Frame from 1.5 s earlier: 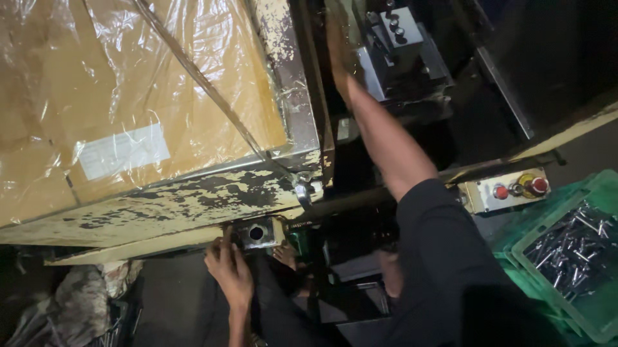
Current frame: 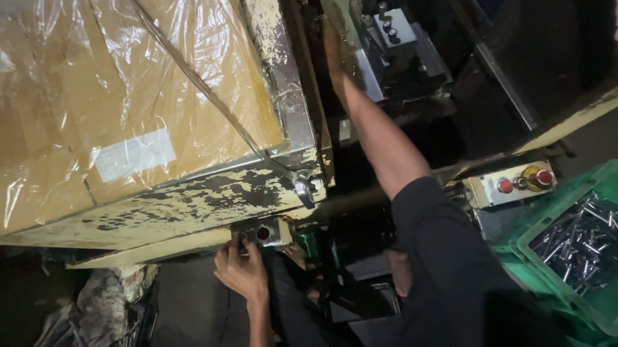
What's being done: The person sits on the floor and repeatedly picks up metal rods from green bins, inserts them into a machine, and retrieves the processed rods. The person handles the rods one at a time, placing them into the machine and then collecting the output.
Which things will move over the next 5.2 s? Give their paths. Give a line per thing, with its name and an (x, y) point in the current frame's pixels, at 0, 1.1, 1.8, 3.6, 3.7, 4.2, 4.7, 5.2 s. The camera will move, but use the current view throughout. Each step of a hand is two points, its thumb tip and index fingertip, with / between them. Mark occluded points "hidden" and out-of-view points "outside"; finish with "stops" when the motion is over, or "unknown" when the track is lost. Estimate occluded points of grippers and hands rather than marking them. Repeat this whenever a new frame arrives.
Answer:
worn cream sliding machine door with plastic-covered cardboard panel: (121, 130) (235, 167) (287, 157) (367, 98) stops
left hand: (246, 242)/(235, 235) (322, 190)/(273, 186) (412, 196)/(343, 177) (361, 279)/(363, 262) (367, 296)/(370, 268) (347, 280)/(340, 263) (350, 278)/(344, 256) (384, 257)/(383, 241)
right hand: (320, 19)/(302, 23) (504, 180)/(495, 171) (480, 194)/(477, 184) outside outside (608, 335)/(615, 325) outside (584, 280)/(574, 269)

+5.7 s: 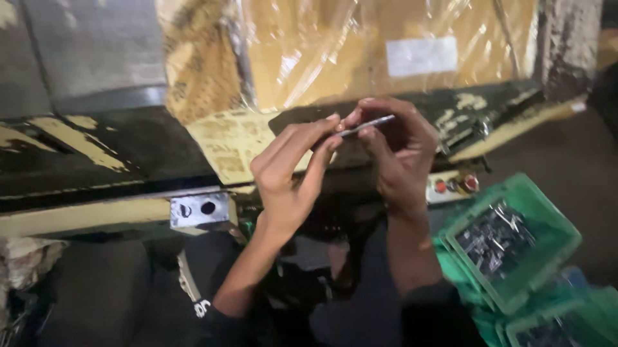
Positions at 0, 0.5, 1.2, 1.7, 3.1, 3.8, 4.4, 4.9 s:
thin shiny metal rod: (365, 126) (294, 146) (317, 156) (314, 205) (522, 148) (515, 145) (497, 136) (504, 141)
left hand: (333, 139)/(328, 123) (269, 159)/(247, 146) (271, 165)/(258, 149) (255, 222)/(241, 210) (448, 188)/(469, 164) (420, 183)/(421, 158) (437, 191)/(440, 170) (438, 193)/(441, 169)
right hand: (361, 131)/(369, 109) (312, 148)/(319, 114) (352, 164)/(347, 149) (369, 196)/(342, 211) (533, 154)/(524, 133) (521, 146)/(514, 129) (503, 136)/(493, 120) (506, 141)/(500, 125)

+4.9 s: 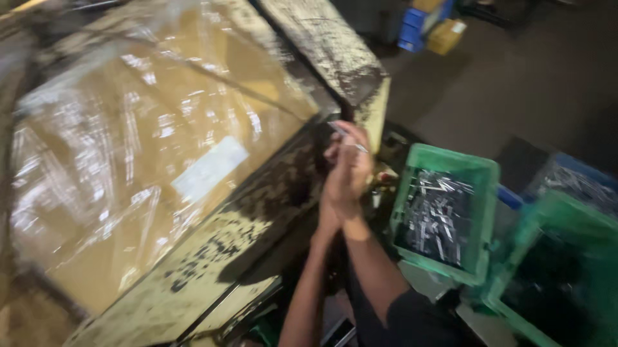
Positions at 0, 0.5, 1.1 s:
worn cream sliding machine door with plastic-covered cardboard panel: (164, 173) (164, 173) (145, 185)
left hand: (355, 190)/(346, 167) (358, 186)/(347, 164) (339, 190)/(329, 173)

